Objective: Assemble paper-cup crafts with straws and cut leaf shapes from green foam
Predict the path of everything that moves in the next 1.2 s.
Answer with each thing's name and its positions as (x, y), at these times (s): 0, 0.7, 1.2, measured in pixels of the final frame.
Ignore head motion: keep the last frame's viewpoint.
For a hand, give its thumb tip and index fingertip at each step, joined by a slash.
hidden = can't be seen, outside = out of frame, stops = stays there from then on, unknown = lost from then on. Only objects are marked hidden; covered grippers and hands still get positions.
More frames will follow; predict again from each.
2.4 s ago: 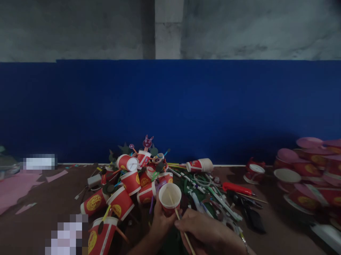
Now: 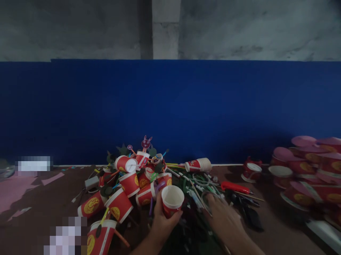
light blue and white craft knife: (196, 199) (199, 206) hidden
right hand: (206, 212)/(204, 210) (211, 216)/(195, 199) (193, 208)/(176, 196)

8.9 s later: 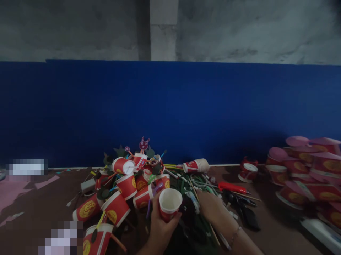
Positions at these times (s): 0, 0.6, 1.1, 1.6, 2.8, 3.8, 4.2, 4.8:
red paper cup: (170, 204) (170, 201) (172, 205) (172, 206) (174, 207) (184, 220) (191, 232) (203, 252)
wooden stick: (213, 231) (213, 231) hidden hidden (192, 211) (177, 212) (187, 208) (203, 203)
left hand: (177, 212)/(164, 193) (172, 209)/(163, 192) (179, 217)/(166, 194) (182, 223)/(169, 195) (181, 219)/(171, 196) (189, 238)/(181, 207) unknown

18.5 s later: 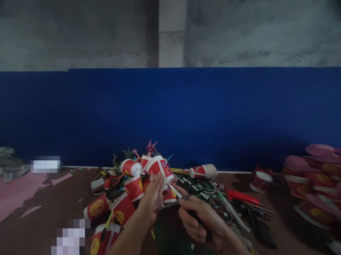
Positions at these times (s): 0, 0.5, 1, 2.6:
black-handled scissors: (186, 205) (188, 208) (187, 205) (187, 213)
right hand: (178, 199)/(166, 206) (179, 207)/(171, 191) (178, 199)/(168, 197) (178, 208)/(171, 190)

